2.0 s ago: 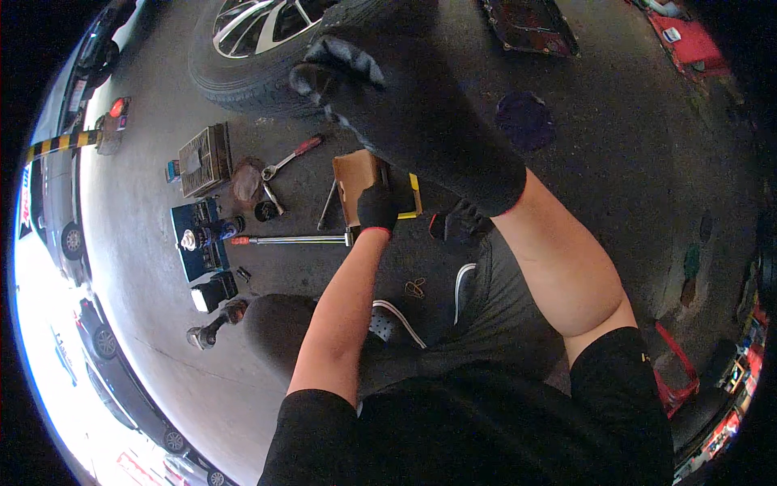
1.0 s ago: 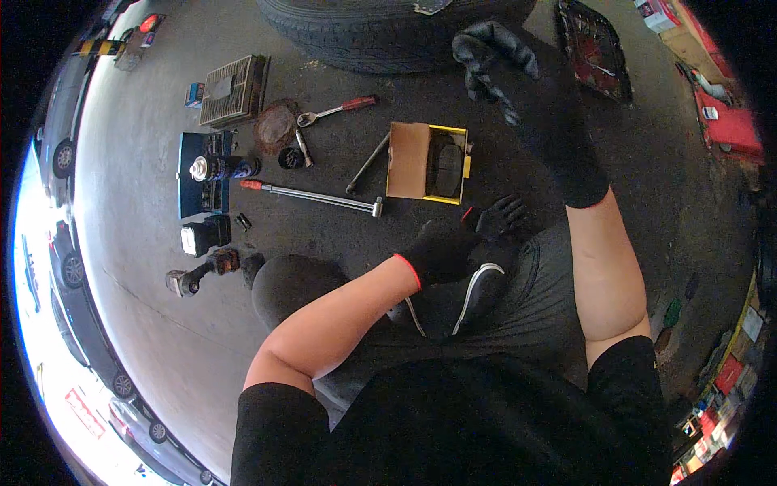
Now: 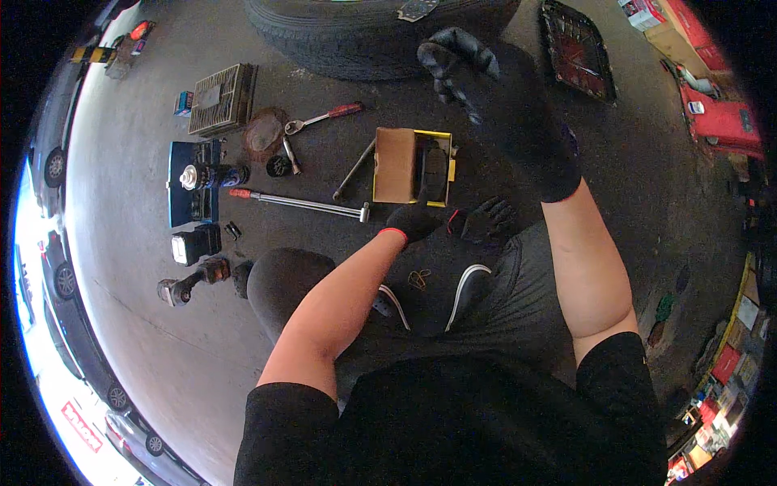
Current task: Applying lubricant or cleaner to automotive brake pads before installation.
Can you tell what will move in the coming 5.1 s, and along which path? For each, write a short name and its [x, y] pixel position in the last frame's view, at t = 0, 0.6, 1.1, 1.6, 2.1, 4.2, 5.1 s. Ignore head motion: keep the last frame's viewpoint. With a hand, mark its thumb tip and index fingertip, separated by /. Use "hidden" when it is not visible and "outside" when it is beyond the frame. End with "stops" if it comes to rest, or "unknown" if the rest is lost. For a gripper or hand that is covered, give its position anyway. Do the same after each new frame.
yellow cardboard brake pad box: [413, 168] [441, 171] [425, 170] [405, 118] [463, 127] stops
left hand: [438, 214]/[434, 188] [465, 224]/[458, 199] [450, 195]/[455, 191] [406, 141]/[400, 137] [432, 169]/[428, 163] [407, 29]/[418, 19] [615, 230]/[627, 232]
right hand: [444, 56]/[427, 54] [486, 59]/[485, 49] [449, 56]/[447, 51] [471, 43]/[457, 46] [481, 59]/[470, 58] [628, 374]/[632, 366] outside

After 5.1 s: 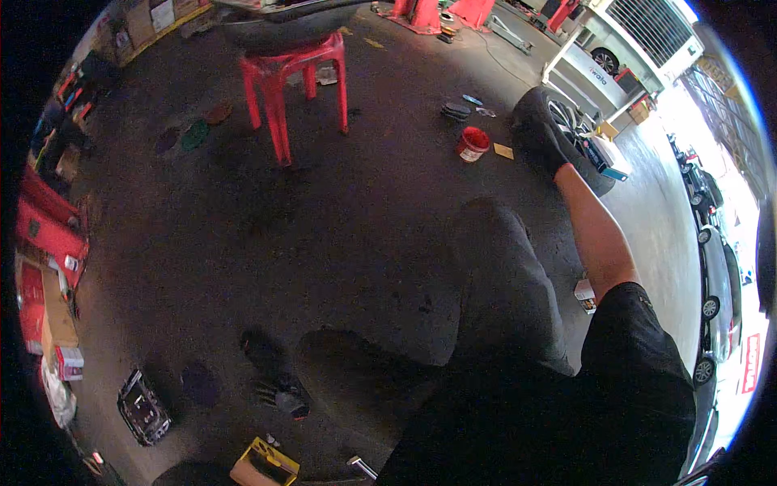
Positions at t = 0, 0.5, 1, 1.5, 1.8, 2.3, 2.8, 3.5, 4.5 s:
left hand: [190, 372]/[181, 357] [282, 270]/[273, 253] [418, 142]/[402, 128] [563, 123]/[557, 122] [560, 122]/[554, 126] [531, 103]/[519, 105] [521, 107]/[509, 116] [509, 270]/[495, 277] outside
right hand: [522, 131]/[519, 125] [536, 176]/[536, 172] [542, 146]/[541, 138] [540, 116]/[540, 111] [537, 109]/[537, 106] [526, 109]/[523, 104] [538, 126]/[531, 123] [504, 210]/[497, 213] [214, 479]/[207, 475]

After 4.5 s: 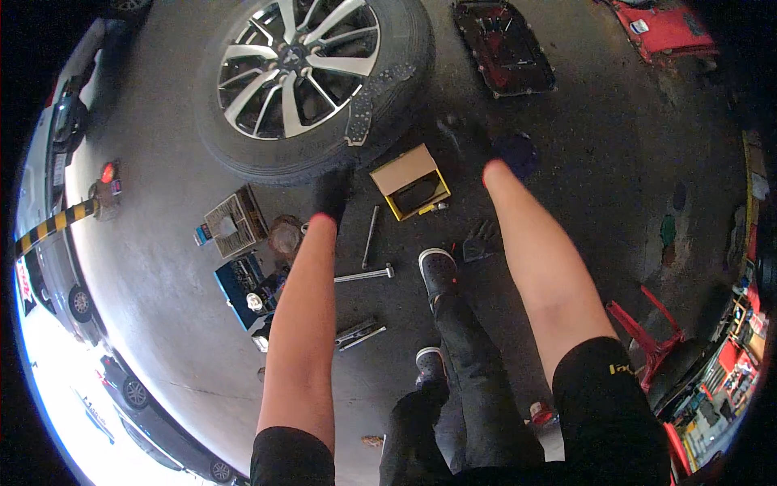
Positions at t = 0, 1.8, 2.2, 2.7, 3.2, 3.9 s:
perforated dotted brake pad shim: [359, 118] [385, 408] [416, 426] [516, 438] [544, 439] [535, 469]
dark metal brake pad shim: [392, 77] [532, 460] [518, 467] [537, 449] [536, 447] hidden
left hand: [354, 173]/[350, 171] [379, 397]/[378, 388] [402, 424]/[400, 426] [502, 439]/[501, 442] [531, 441]/[528, 443] [524, 477]/[522, 476]
right hand: [441, 133]/[441, 116] [534, 467]/[533, 456] [519, 472]/[519, 470] [538, 453]/[537, 451] [536, 454]/[538, 450] [542, 462]/[544, 457]

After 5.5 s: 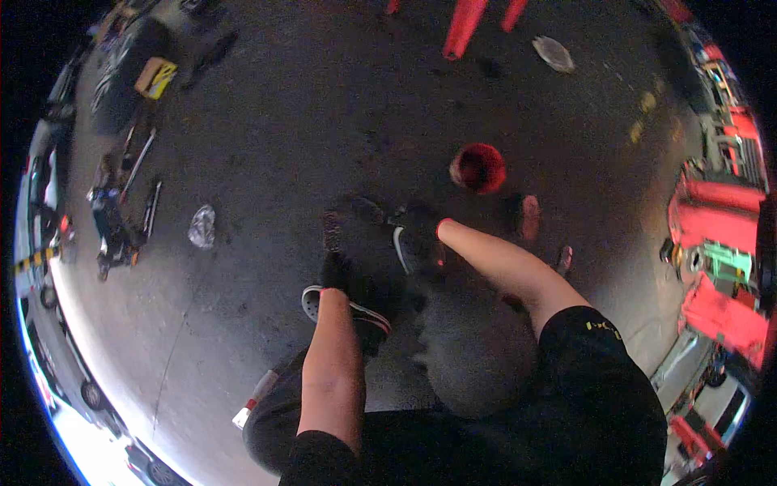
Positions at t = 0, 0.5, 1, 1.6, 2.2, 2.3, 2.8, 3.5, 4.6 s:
perforated dotted brake pad shim: [331, 234] [281, 255] stops
dark metal brake pad shim: [363, 209] [308, 225] stops
dark curved brake pad: hidden hidden [466, 221] [481, 210] [432, 154] [338, 176] [189, 382] outside [196, 387]
gray-brown brake pad: [529, 216] [471, 210] [481, 210] [451, 260] stops
left hand: [311, 274]/[309, 265] [312, 313]/[312, 305] [322, 313]/[322, 304] [319, 303]/[320, 294] [311, 333]/[312, 285] [283, 374]/[271, 293] [148, 420]/[156, 409] outside/[177, 458] [171, 390]/[185, 341]
right hand: [354, 232]/[353, 226] [466, 213]/[473, 206] [467, 232]/[470, 234] [463, 220]/[478, 214] [442, 207]/[440, 191] [377, 282]/[389, 208] [205, 424]/[181, 405] outside [535, 209]/[525, 197]

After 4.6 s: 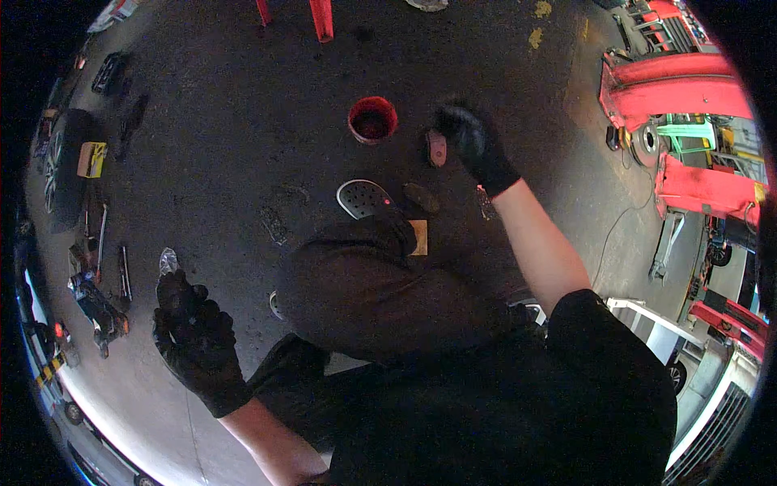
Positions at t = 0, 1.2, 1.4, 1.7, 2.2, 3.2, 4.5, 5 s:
dark curved brake pad: [182, 310] [162, 293] [159, 296] [158, 283] [172, 298] [162, 332] [124, 313] [131, 314]
left hand: [163, 310]/[174, 275] [148, 316]/[162, 274] [148, 315]/[157, 271] [150, 317]/[146, 281] [142, 335]/[134, 286] [145, 346]/[134, 312] [152, 321]/[133, 302] [164, 318]/[146, 301]
right hand: [452, 115]/[441, 108] [184, 150]/[150, 143] [110, 230]/[100, 218] [159, 237]/[156, 235] [181, 251]/[172, 248] [179, 264]/[181, 263] [102, 224]/[111, 202] [98, 219]/[102, 200]

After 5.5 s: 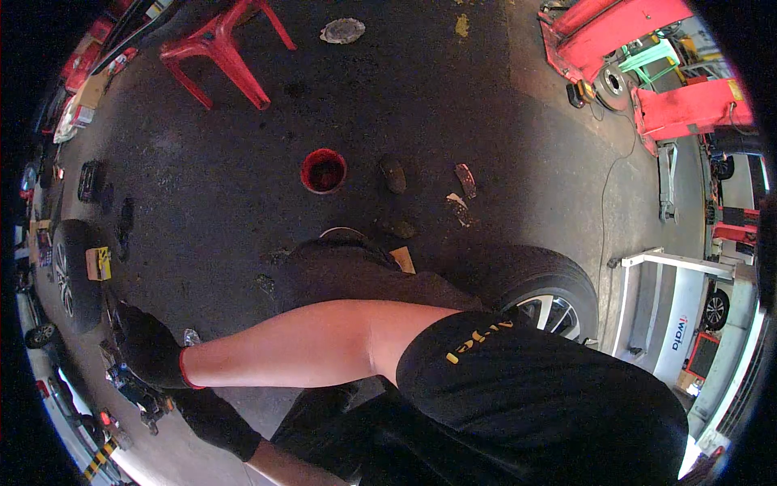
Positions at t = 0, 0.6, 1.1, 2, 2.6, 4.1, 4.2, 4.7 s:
dark curved brake pad: hidden hidden [187, 413] [186, 386] [176, 398] stops
left hand: [191, 391]/[171, 384] [211, 379]/[188, 375] [183, 409]/[183, 379] [176, 411]/[171, 379] stops
right hand: [119, 326]/[119, 309] [128, 382]/[136, 385] [122, 397]/[119, 389] [142, 386]/[134, 382] [139, 384]/[137, 383] [141, 385]/[137, 385] [141, 386]/[137, 386] [149, 393]/[142, 391]

